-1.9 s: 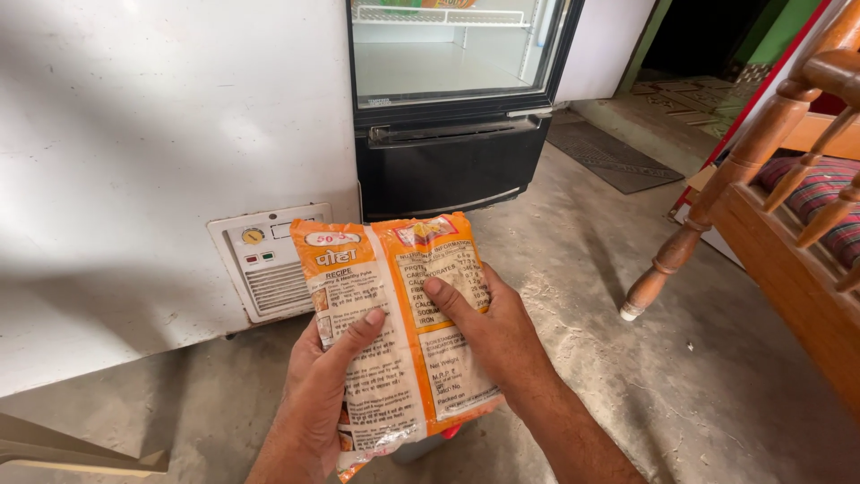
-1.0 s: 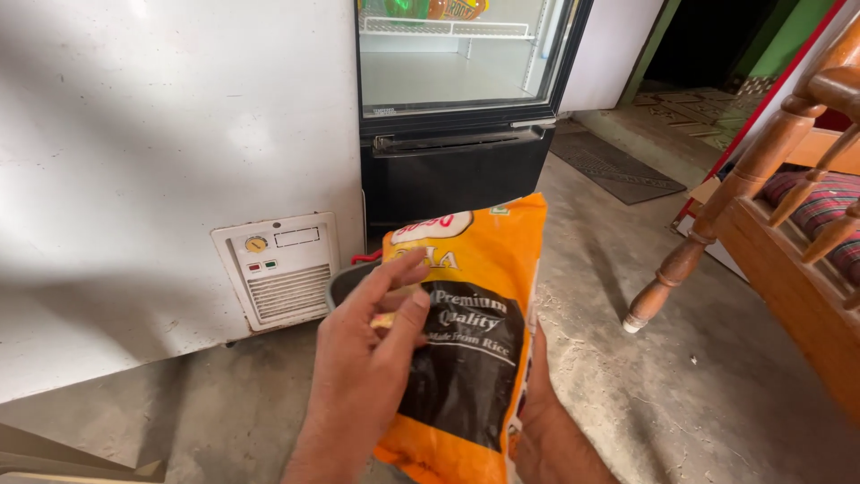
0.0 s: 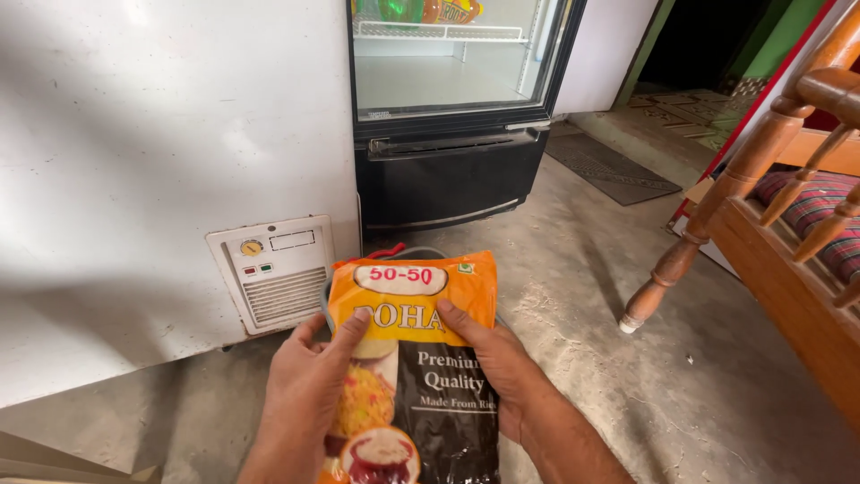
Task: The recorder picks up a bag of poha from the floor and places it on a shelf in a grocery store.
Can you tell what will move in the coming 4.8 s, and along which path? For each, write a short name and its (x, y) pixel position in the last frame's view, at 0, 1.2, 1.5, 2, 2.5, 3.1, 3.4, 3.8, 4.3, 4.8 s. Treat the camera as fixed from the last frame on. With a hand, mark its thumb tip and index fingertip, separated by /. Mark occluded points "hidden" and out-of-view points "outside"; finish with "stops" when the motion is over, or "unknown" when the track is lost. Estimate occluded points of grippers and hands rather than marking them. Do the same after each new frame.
orange bag of poha: (410, 374) (424, 376) (440, 367) (448, 374) (449, 363) (443, 362) (427, 354) (420, 356) (409, 353) (407, 348)
left hand: (361, 316)/(334, 315) (351, 290)/(383, 307) (394, 327)/(419, 342) (373, 324)/(423, 347) (345, 374)/(356, 326) (335, 373)/(348, 340) (315, 367)/(322, 332) (303, 345)/(348, 309) (261, 331)/(356, 292) (262, 353)/(346, 291)
right hand: (446, 303)/(427, 322) (467, 290)/(444, 315) (501, 262)/(462, 284) (503, 310)/(466, 305) (515, 298)/(481, 315) (524, 295)/(482, 309) (503, 324)/(475, 296) (474, 344)/(460, 295) (485, 292)/(458, 314) (479, 302)/(462, 266)

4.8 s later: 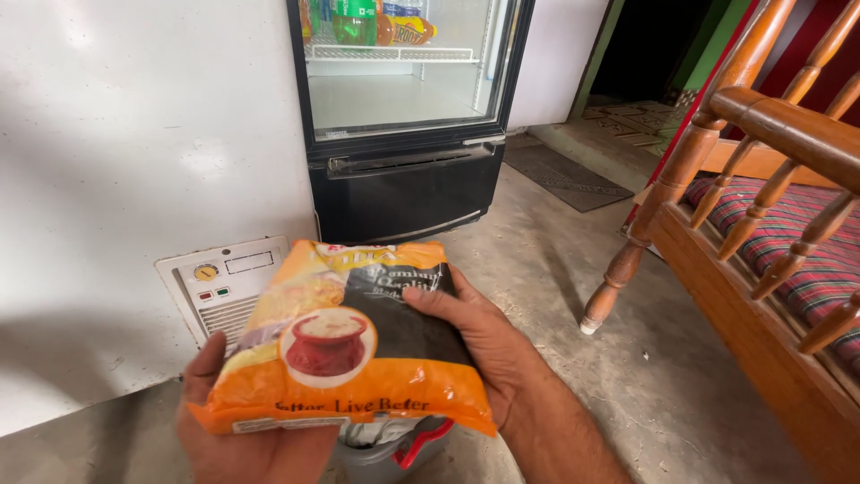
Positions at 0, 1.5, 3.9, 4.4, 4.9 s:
orange bag of poha: (349, 333) (434, 348) hidden hidden hidden
left hand: (212, 340)/(292, 285) (308, 336)/(371, 308) unknown
right hand: (412, 290)/(406, 262) (550, 281)/(501, 282) unknown

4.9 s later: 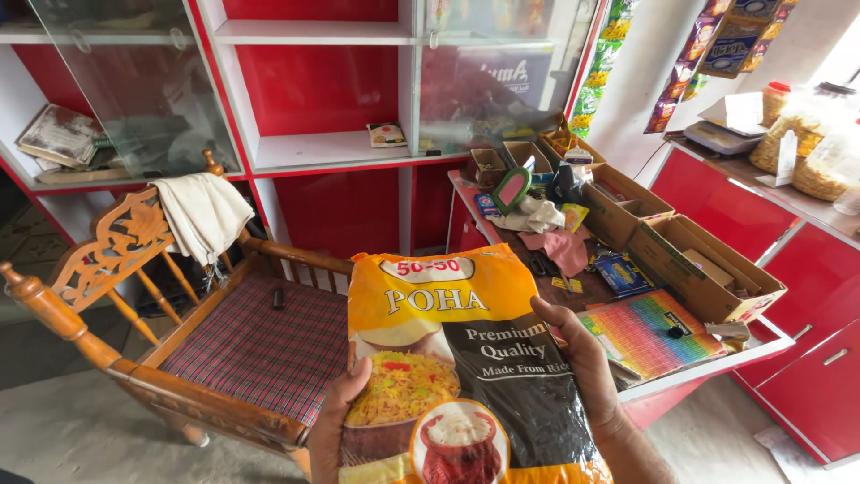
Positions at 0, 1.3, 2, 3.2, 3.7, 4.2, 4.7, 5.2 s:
orange bag of poha: (457, 370) (517, 344) (560, 337) (674, 269) (682, 237) (674, 206) (647, 199) (650, 182)
right hand: (544, 305)/(512, 323) (588, 288)/(567, 305) (626, 295)/(605, 302) (746, 233)/(726, 247) (754, 201)/(730, 213) (738, 167)/(716, 185) (698, 164)/(683, 173) (696, 145)/(673, 159)

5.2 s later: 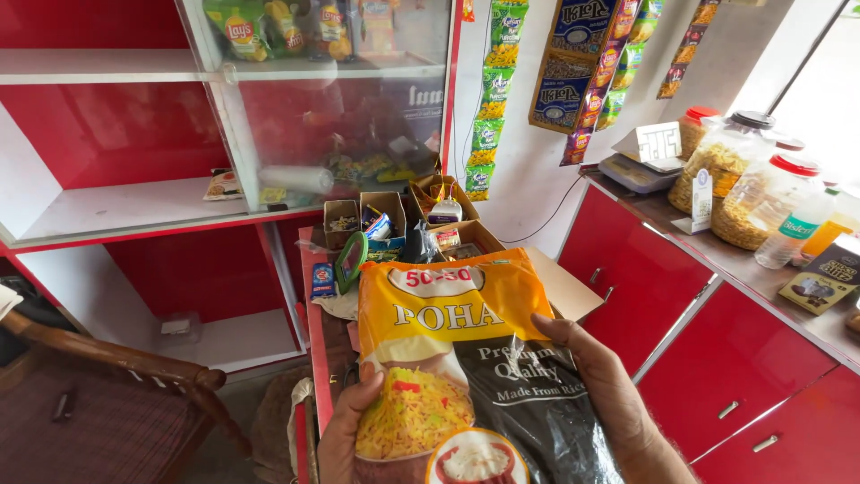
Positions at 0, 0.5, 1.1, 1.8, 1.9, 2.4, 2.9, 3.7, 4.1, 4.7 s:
orange bag of poha: (470, 376) (426, 389) (388, 406) (382, 424) (381, 423) (382, 420) (388, 421) (397, 424) (391, 423) (356, 423)
left hand: (377, 377)/(407, 349) (329, 395)/(370, 362) (274, 415)/(327, 384) (268, 433)/(319, 395) (262, 435)/(298, 394) (261, 430)/(314, 390) (271, 423)/(334, 390) (277, 426)/(335, 392) (282, 424)/(341, 388) (248, 425)/(305, 385)
right hand: (542, 318)/(511, 333) (503, 306)/(466, 333) (443, 329)/(428, 334) (441, 336)/(419, 347) (444, 337)/(419, 349) (444, 338)/(423, 355) (453, 339)/(435, 352) (457, 348)/(430, 371) (452, 355)/(425, 374) (387, 404)/(388, 392)

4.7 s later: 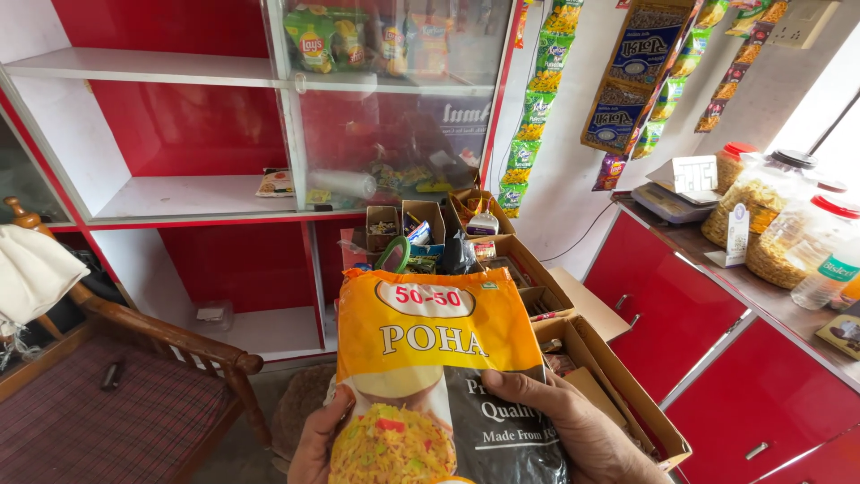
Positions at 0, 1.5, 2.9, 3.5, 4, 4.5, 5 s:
orange bag of poha: (443, 395) (299, 445) (203, 342) (220, 294) (203, 248) (220, 210) (225, 197)
left hand: (339, 392)/(382, 363) (192, 473)/(243, 410) (136, 387)/(170, 376) (169, 330)/(194, 317) (152, 263)/(175, 256) (181, 222)/(202, 219) (194, 206)/(207, 200)
right hand: (490, 372)/(477, 367) (329, 401)/(315, 401) (234, 296)/(226, 304) (250, 257)/(232, 265) (239, 213)/(219, 223) (240, 172)/(235, 183) (224, 171)/(250, 168)

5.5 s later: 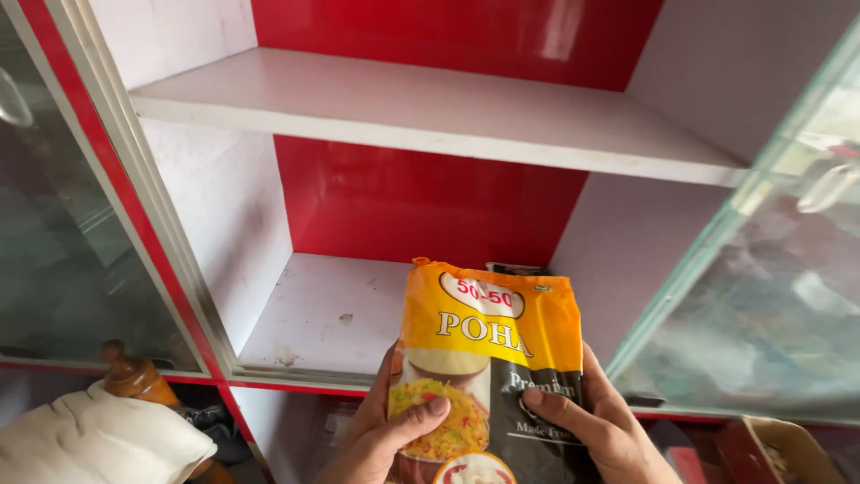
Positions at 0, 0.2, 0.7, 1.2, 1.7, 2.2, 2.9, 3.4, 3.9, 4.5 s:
orange bag of poha: (486, 384) (493, 373) (504, 329) (505, 291) (522, 272) (515, 255) (514, 269) (509, 272) (510, 269) (533, 241)
left hand: (438, 393)/(427, 341) (445, 378)/(438, 327) (462, 325)/(468, 283) (475, 278)/(478, 256) (505, 270)/(495, 241) (501, 248)/(487, 216) (495, 221)/(485, 215) (494, 239)/(491, 210) (513, 227)/(477, 208) (529, 210)/(525, 185)
right hand: (532, 399)/(541, 332) (536, 373)/(554, 321) (539, 343)/(568, 307) (532, 287)/(577, 280) (539, 260)/(570, 241) (528, 258)/(568, 232) (541, 258)/(592, 241) (533, 257)/(565, 250) (509, 266)/(568, 243) (515, 271)/(584, 232)

